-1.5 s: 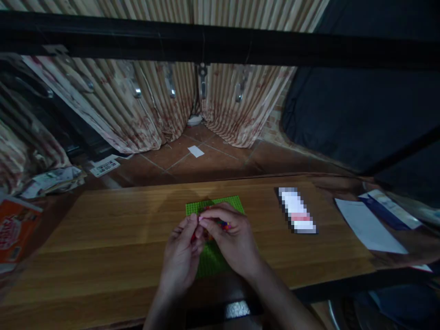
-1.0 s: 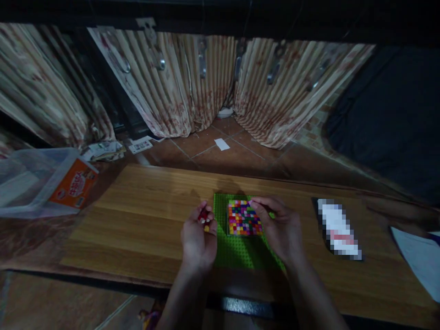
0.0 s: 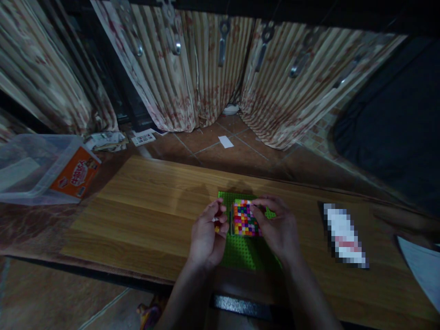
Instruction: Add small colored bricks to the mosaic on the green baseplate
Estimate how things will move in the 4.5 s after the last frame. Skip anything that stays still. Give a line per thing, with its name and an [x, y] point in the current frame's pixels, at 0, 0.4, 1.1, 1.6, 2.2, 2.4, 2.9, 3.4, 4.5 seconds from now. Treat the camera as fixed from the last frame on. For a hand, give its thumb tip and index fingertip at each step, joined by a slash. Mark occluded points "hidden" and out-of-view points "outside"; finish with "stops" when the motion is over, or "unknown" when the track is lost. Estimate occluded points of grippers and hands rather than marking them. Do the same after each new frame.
small pink brick: hidden hidden hidden hidden hidden [221, 207] [230, 207] [239, 208] [249, 208]
left hand: [220, 206]/[222, 202] [220, 205]/[221, 201] [220, 205]/[221, 202] [220, 205]/[221, 202] [220, 204]/[222, 202] [219, 203]/[225, 201] [233, 208]/[236, 204] [243, 208]/[234, 219] [220, 205]/[224, 202]
right hand: [254, 205]/[251, 204] [253, 205]/[253, 204] [254, 203]/[252, 201] [253, 202]/[251, 200] [253, 202]/[249, 200] [253, 202]/[249, 200] [246, 207]/[239, 202] [243, 213]/[233, 208] [253, 210]/[251, 209]

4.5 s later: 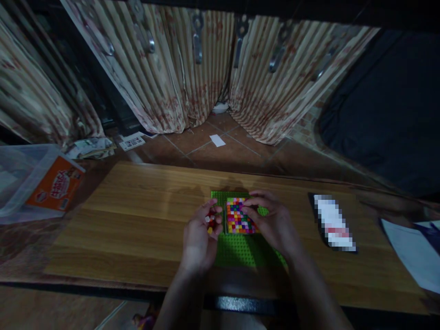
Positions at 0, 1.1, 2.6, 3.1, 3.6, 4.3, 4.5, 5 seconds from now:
handful of small colored bricks: [211, 221] [210, 221] [211, 231] [211, 229] [212, 222] hidden hidden hidden
left hand: [211, 206]/[215, 202] [210, 205]/[216, 203] [216, 202]/[216, 203] [216, 202]/[217, 203] [214, 210]/[220, 204] [228, 204]/[227, 222] [229, 204]/[227, 226] [231, 205]/[229, 228]
right hand: [245, 207]/[243, 207] [242, 205]/[245, 196] [243, 206]/[243, 198] [242, 206]/[243, 197] [248, 201]/[247, 191] [233, 216]/[226, 210] stops

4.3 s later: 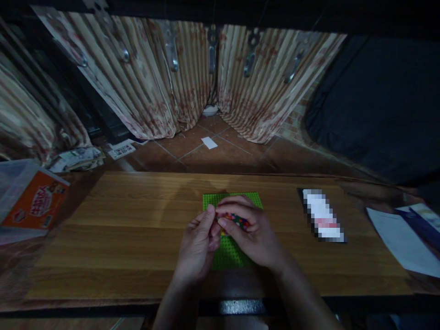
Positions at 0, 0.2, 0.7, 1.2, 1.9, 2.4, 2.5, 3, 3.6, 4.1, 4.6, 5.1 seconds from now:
small red brick: [217, 214] [217, 215] [219, 214] [220, 214] [236, 200] [234, 201] [233, 201] [234, 201] [233, 201] [232, 202] [236, 200] [232, 204]
left hand: [216, 207]/[217, 226] [216, 208]/[217, 230] [219, 209]/[219, 231] [222, 211]/[217, 225] [196, 204]/[214, 208] [196, 204]/[214, 207] [197, 204]/[214, 207] [204, 207]/[215, 208] [215, 212]/[219, 209] [215, 213]/[219, 209] [214, 212]/[217, 210] [212, 212]/[215, 210]
right hand: [221, 219]/[214, 214] [220, 220]/[214, 216] [221, 217]/[214, 215] [222, 215]/[216, 213] [240, 201]/[236, 200] [238, 203]/[233, 201] [237, 203]/[233, 202] [237, 202]/[233, 202] [237, 203]/[232, 202] [237, 203]/[232, 203] [241, 201]/[237, 200] [235, 205]/[231, 203]

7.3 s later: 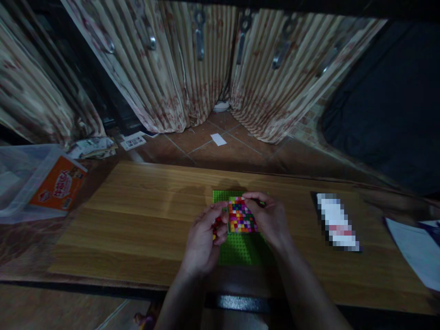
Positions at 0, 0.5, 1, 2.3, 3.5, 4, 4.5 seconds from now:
small red brick: hidden hidden hidden [226, 209] [227, 210] [250, 196] [244, 202]
left hand: [224, 208]/[227, 206] [220, 211]/[224, 204] [228, 208]/[227, 203] [228, 204]/[226, 218] [231, 208]/[227, 217] [220, 206]/[224, 206] [220, 207]/[223, 205]
right hand: [245, 199]/[242, 197] [248, 198]/[244, 196] [243, 202]/[239, 199] [229, 211]/[223, 208] [230, 211]/[224, 209] [253, 198]/[250, 197] [246, 202]/[243, 201]

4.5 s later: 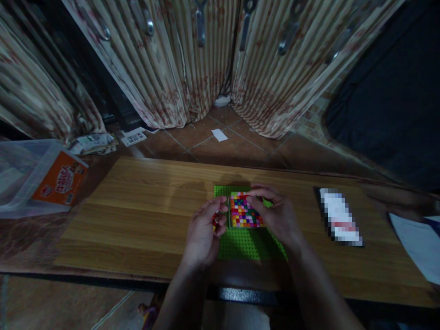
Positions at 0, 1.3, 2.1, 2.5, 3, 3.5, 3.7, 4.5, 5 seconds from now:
small white brick: hidden hidden [221, 212] [224, 211] [226, 209] [232, 202] [234, 204] [245, 197] [241, 196]
left hand: [222, 202]/[225, 200] [224, 201]/[225, 199] [216, 202]/[220, 197] [214, 201]/[221, 195] [220, 201]/[223, 198] [234, 203]/[231, 213] [236, 204]/[235, 214] [226, 206]/[225, 198] [225, 201]/[224, 198]
right hand: [249, 197]/[245, 196] [245, 200]/[246, 197] [251, 196]/[251, 187] [231, 212]/[224, 208] [232, 208]/[224, 208] [236, 205]/[230, 203] [238, 204]/[233, 204] [248, 197]/[244, 197] [244, 196]/[242, 196]

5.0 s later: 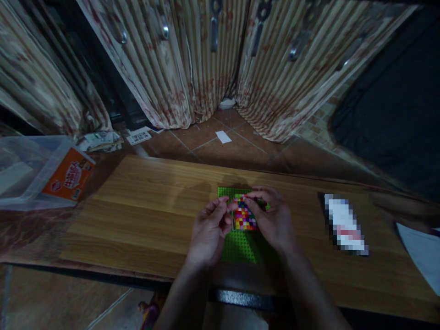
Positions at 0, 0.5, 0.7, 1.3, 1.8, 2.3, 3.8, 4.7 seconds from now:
handful of small colored bricks: hidden hidden hidden [217, 222] [218, 222] [220, 221] [229, 228] [211, 218]
small white brick: hidden hidden hidden [219, 207] [220, 206] [222, 206] [236, 206] [254, 197]
left hand: [230, 202]/[229, 200] [227, 201]/[228, 203] [227, 201]/[228, 203] [219, 197]/[226, 201] [217, 203]/[224, 200] [224, 205]/[227, 202] [237, 203]/[232, 210] [212, 206]/[210, 201]
right hand: [248, 199]/[246, 199] [248, 196]/[247, 193] [248, 196]/[246, 194] [249, 196]/[245, 195] [251, 192]/[245, 196] [248, 195]/[244, 193] [241, 209]/[235, 206] [258, 199]/[254, 198]

